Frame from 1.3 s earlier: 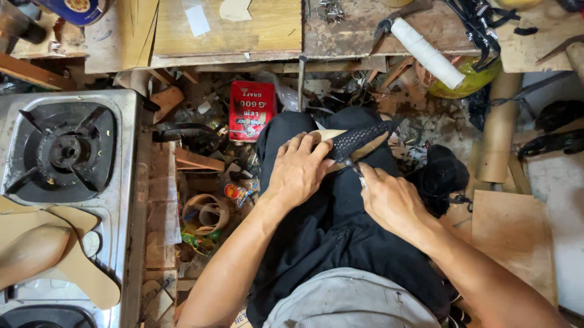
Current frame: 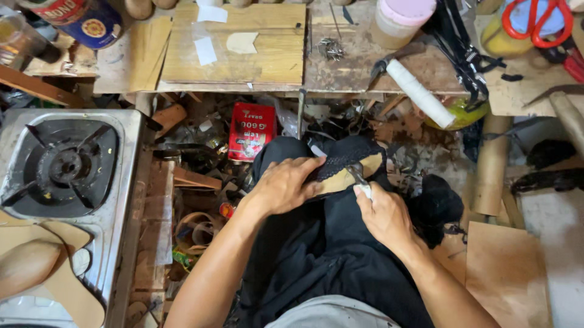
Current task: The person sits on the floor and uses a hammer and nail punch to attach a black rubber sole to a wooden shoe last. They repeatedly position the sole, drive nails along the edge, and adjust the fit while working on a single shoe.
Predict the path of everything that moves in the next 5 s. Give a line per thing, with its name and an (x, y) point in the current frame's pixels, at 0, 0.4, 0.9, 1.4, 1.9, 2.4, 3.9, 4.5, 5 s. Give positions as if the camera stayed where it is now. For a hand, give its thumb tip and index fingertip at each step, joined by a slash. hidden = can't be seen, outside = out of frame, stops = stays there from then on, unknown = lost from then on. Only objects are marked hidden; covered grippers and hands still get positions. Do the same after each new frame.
shoe last with black woven upper and tan sole: (332, 170) (322, 174) (324, 173) (320, 173) (316, 175) (320, 172) (334, 168) stops
white-handled lasting pliers: (361, 183) (357, 192) (369, 183) (388, 207) (375, 214) (338, 209) (346, 201) (365, 201) (378, 194)
left hand: (318, 187)/(320, 160) (288, 190)/(293, 170) (289, 186)/(295, 167) (383, 166)/(376, 142) (283, 202)/(288, 174) (309, 199)/(312, 173) (322, 188)/(331, 168) (333, 185)/(341, 163) (331, 187)/(339, 164)
right hand: (359, 190)/(366, 195) (355, 204)/(357, 202) (372, 188)/(371, 195) (383, 205)/(378, 196) (370, 214)/(362, 214) (339, 218)/(329, 208) (354, 209)/(350, 189) (366, 211)/(357, 200) (376, 206)/(370, 189)

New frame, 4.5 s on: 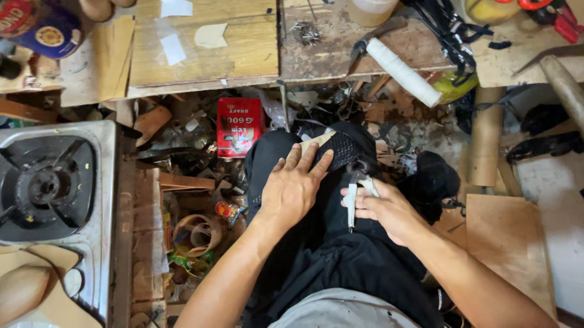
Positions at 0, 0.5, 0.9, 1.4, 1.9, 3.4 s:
white-handled lasting pliers: (358, 187) (370, 178) (359, 187) (368, 190) (363, 181) (331, 179)
left hand: (322, 175)/(329, 152) (321, 177)/(327, 152) (321, 180)/(329, 154) (322, 182)/(329, 157) (329, 168)/(328, 148) (301, 184)/(295, 146)
right hand: (359, 198)/(349, 187) (369, 191)/(362, 174) (361, 193)/(351, 182) (366, 199)/(363, 178) (369, 192)/(362, 170) (333, 185)/(338, 181)

